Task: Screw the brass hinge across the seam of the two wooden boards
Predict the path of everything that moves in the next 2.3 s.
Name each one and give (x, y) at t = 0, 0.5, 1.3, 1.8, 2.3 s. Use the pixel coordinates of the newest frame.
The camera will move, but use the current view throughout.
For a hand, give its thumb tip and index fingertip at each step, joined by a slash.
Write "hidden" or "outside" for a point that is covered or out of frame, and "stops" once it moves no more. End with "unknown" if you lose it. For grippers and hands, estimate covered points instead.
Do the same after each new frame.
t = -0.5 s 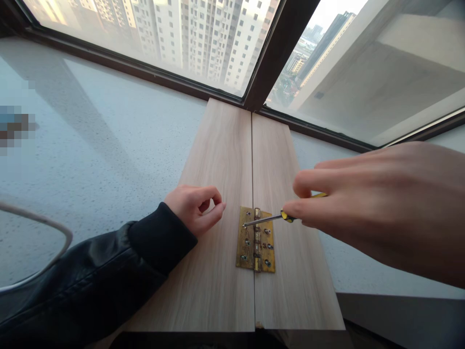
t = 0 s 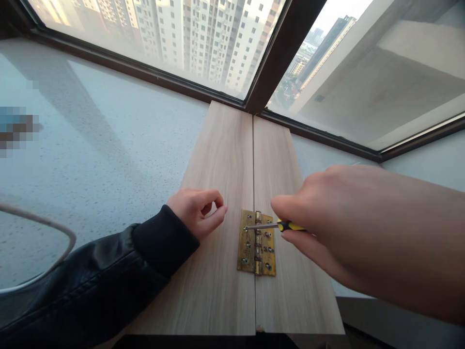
yellow and black screwdriver: (283, 225) (276, 219) (281, 225) (324, 215) (315, 225)
right hand: (297, 225)/(311, 237) (284, 231)/(296, 242) (297, 226)/(306, 235) (331, 221)/(343, 215) (352, 239)/(345, 249)

